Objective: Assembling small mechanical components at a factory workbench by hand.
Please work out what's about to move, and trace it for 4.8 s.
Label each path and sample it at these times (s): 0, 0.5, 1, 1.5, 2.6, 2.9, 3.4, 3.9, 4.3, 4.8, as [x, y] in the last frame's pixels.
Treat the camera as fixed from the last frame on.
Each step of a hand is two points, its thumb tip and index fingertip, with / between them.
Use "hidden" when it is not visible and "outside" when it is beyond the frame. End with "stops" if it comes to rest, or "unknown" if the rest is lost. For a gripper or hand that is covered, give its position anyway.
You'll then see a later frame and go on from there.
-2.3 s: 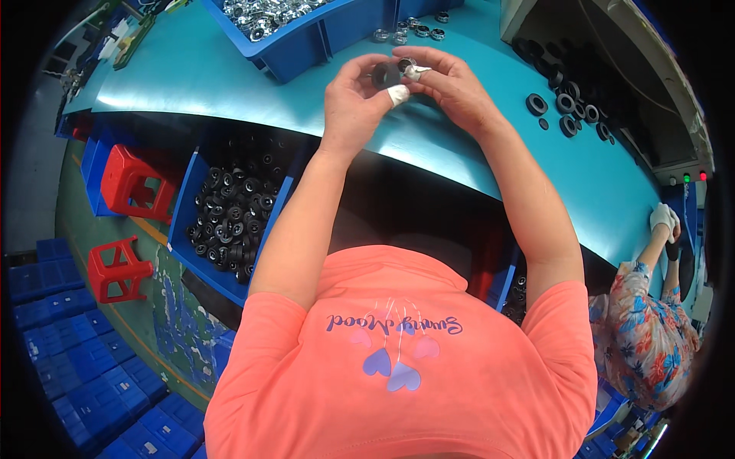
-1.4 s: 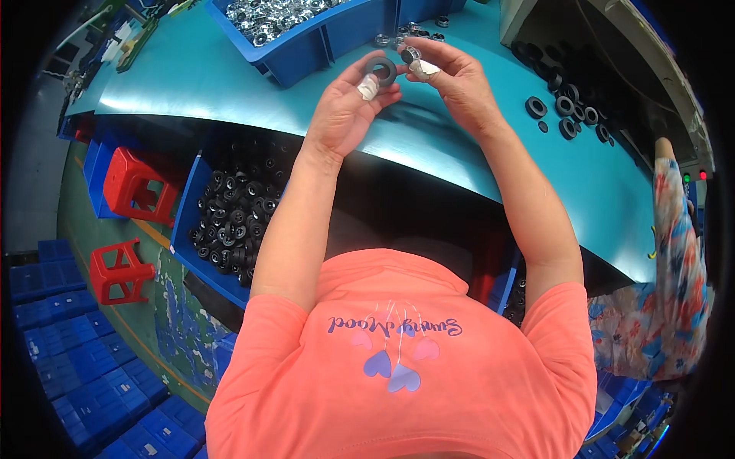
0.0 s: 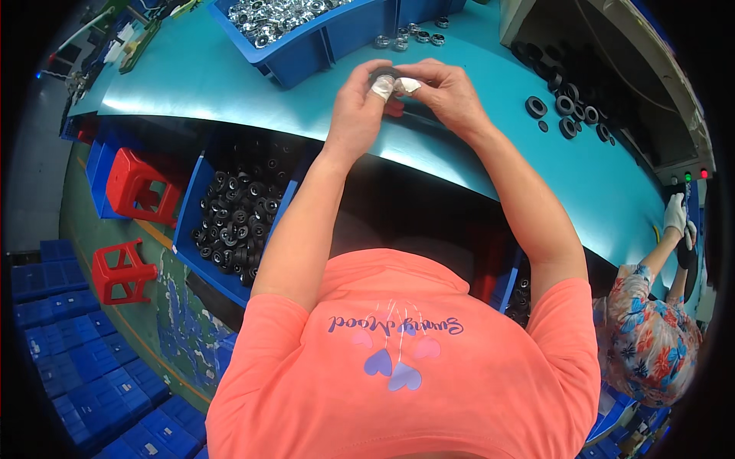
black rubber tire: [385, 78] [379, 81] [383, 79] [393, 85] [387, 86] [388, 86] [403, 85] [391, 89] [395, 89] hidden
chrome wheel hub: [386, 81] [379, 83] [384, 79] [394, 85] [389, 86] [389, 86] [391, 87] [393, 88] [399, 89] hidden
black rubber tire: [535, 107] [535, 107] [535, 107] [535, 107] [533, 107] [503, 103] [419, 102] [422, 97] [425, 103] [423, 69]
left hand: [388, 81]/[394, 68] [383, 80]/[387, 69] [401, 94]/[388, 57] [408, 102]/[397, 65] [412, 105]/[396, 73] [407, 105]/[396, 71] [410, 108]/[402, 73] [401, 105]/[388, 80] [403, 106]/[389, 80] [263, 135]/[251, 109]
right hand: [403, 86]/[395, 73] [400, 92]/[387, 78] [405, 83]/[391, 73] [401, 86]/[393, 82] [528, 106]/[530, 85] [500, 86]/[495, 82] [413, 85]/[396, 88] [415, 82]/[406, 90] [409, 87]/[406, 92] [440, 52]/[406, 50]

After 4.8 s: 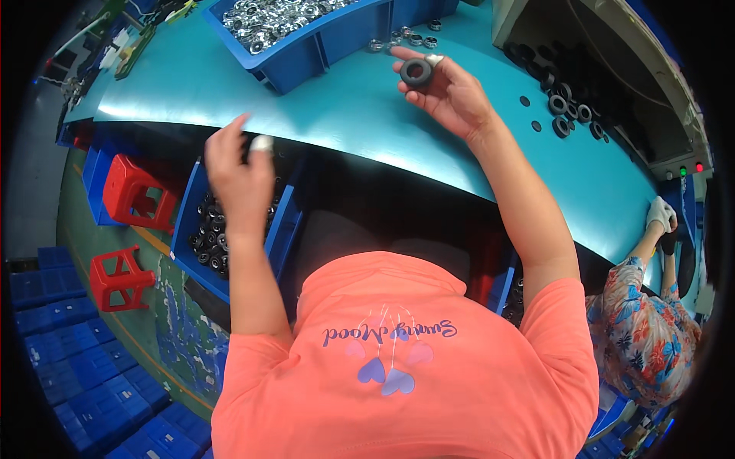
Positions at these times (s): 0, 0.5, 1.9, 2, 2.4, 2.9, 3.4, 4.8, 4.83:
black rubber tire: [416, 72] [401, 81] [356, 71] [357, 72] [363, 73] [363, 74] [361, 76] [355, 73] [354, 73]
chrome wheel hub: [431, 42] [431, 42] [402, 70] [402, 71] [399, 74] stops
left hand: [258, 141]/[246, 116] [414, 102]/[404, 73] [337, 66]/[375, 61] [336, 67]/[375, 62] [343, 71]/[373, 60] [344, 73]/[368, 59] [348, 79]/[364, 59] [333, 75]/[359, 59] [333, 75]/[359, 59]
right hand: [431, 55]/[398, 53] [415, 65]/[395, 60] [410, 69]/[396, 57] [411, 72]/[396, 59] [410, 78]/[392, 62] [407, 80]/[392, 67] [404, 81]/[386, 69] [397, 88]/[393, 65] [397, 88]/[393, 64]

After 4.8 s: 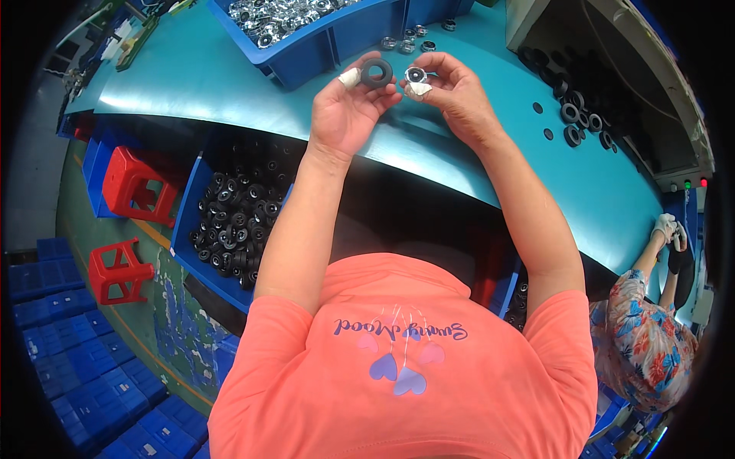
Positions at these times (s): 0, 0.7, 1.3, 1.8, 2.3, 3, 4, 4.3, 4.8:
black rubber tire: [376, 73] [383, 76] [383, 77] [383, 77] [385, 80] [388, 81] [395, 77] [400, 79] [351, 95]
chrome wheel hub: [416, 77] [408, 75] [417, 65] [417, 67] [395, 80] [389, 81] [396, 77] [403, 78] [351, 95]
left hand: [349, 73]/[376, 57] [355, 74]/[383, 61] [359, 77]/[383, 61] [355, 78]/[382, 59] [368, 80]/[390, 62] [388, 81]/[395, 67] [399, 84]/[398, 59] [409, 94]/[400, 59] [368, 112]/[351, 77]
right hand: [415, 90]/[411, 65] [402, 90]/[407, 66] [421, 75]/[415, 58] [426, 72]/[414, 60] [399, 95]/[403, 70] [408, 90]/[406, 59] [412, 92]/[401, 74] [416, 88]/[403, 74] [448, 66]/[442, 54]

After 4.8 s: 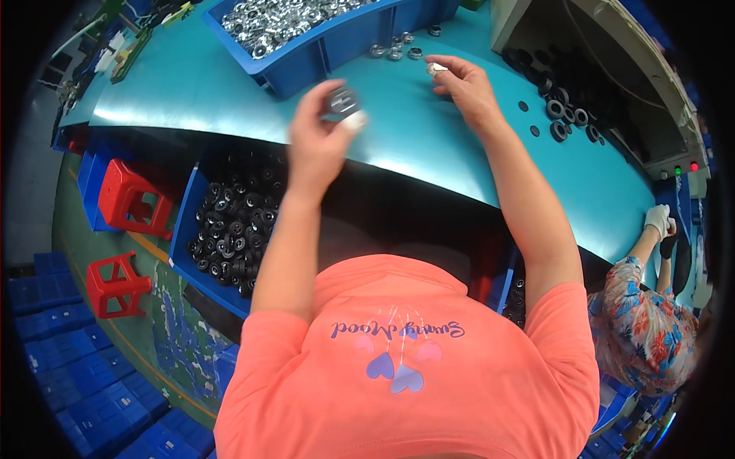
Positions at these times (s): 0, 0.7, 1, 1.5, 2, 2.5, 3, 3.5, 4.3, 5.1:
black rubber tire: hidden [495, 56] [400, 101] [375, 92] [376, 91] [358, 83] [355, 85] [354, 82] [355, 82] [362, 86]
chrome wheel hub: [415, 53] [415, 53] [415, 53] [408, 59] [400, 66] [390, 75] [387, 86] [385, 89] [383, 84] [371, 85]
left hand: [358, 118]/[341, 85] [337, 132]/[336, 107] [410, 118]/[408, 79] [397, 110]/[384, 78] [397, 105]/[383, 77] [334, 75]/[368, 71] [330, 76]/[360, 68] [328, 74]/[358, 69] [327, 71]/[354, 75] [345, 75]/[365, 74]
right hand: [433, 70]/[426, 58] [493, 64]/[498, 52] [404, 103]/[395, 87] [409, 56]/[412, 38] [418, 53]/[423, 43] [398, 78]/[386, 65] [390, 98]/[381, 75] [387, 102]/[378, 80] [388, 96]/[382, 74] [375, 97]/[378, 79]

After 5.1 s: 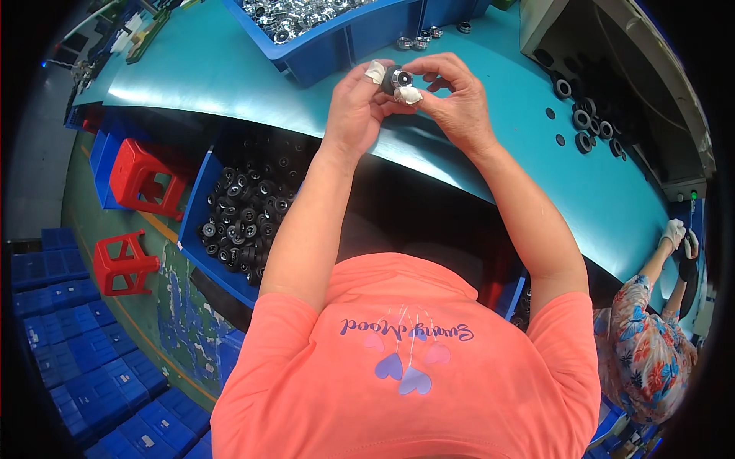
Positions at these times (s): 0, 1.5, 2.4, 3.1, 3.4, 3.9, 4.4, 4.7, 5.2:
black rubber tire: [390, 79] [397, 81] [415, 88] [403, 82] [404, 83] [407, 87] [318, 120] hidden hidden
chrome wheel hub: [402, 79] [398, 81] hidden [403, 81] [405, 83] [410, 87] [318, 120] hidden hidden
black rubber tire: [543, 57] [543, 57] [543, 57] [543, 57] [543, 57] [543, 57] [543, 57] [546, 58] [441, 75]
left hand: [373, 67]/[395, 67] [401, 87]/[403, 64] [416, 101]/[417, 67] [421, 99]/[410, 64] [415, 102]/[410, 65] [419, 105]/[412, 70] [352, 122]/[324, 98] [203, 190]/[181, 180] [412, 77]/[428, 68]
right hand: [405, 92]/[408, 73] [421, 94]/[407, 79] [416, 87]/[413, 82] [420, 80]/[406, 75] [418, 88]/[406, 80] [417, 88]/[406, 82] [495, 56]/[493, 53] [549, 69]/[560, 60] [443, 100]/[443, 61]

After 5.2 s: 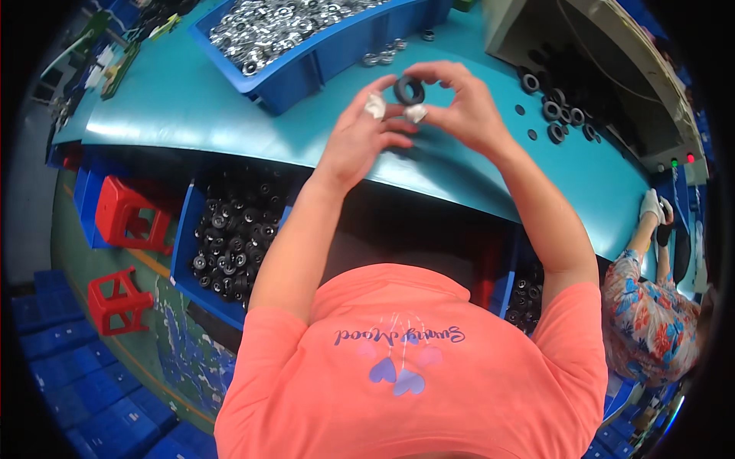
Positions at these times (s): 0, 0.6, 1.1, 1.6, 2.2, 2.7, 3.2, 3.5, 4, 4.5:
black rubber tire: [409, 90] [376, 103] [378, 102] [375, 99] [376, 103] [370, 97] [367, 97] [370, 97] [374, 99] [367, 103]
chrome wheel hub: [427, 34] [420, 42] [412, 59] [400, 86] [397, 94] [398, 90] [393, 89] [387, 93] [381, 100] [368, 104]
left hand: [380, 96]/[396, 84] [351, 91]/[377, 77] [353, 94]/[377, 77] [357, 98]/[376, 84] [396, 118]/[374, 87] [369, 96]/[377, 86] [344, 91]/[372, 87] [351, 93]/[376, 89] [368, 98]/[382, 86] [369, 101]/[374, 94]
right hand: [413, 114]/[409, 76] [420, 46]/[419, 33] [421, 77]/[419, 68] [411, 84]/[396, 76] [408, 93]/[390, 82] [410, 97]/[393, 77] [400, 103]/[391, 75] [393, 109]/[386, 84] [383, 114]/[377, 92] [384, 119]/[377, 101]

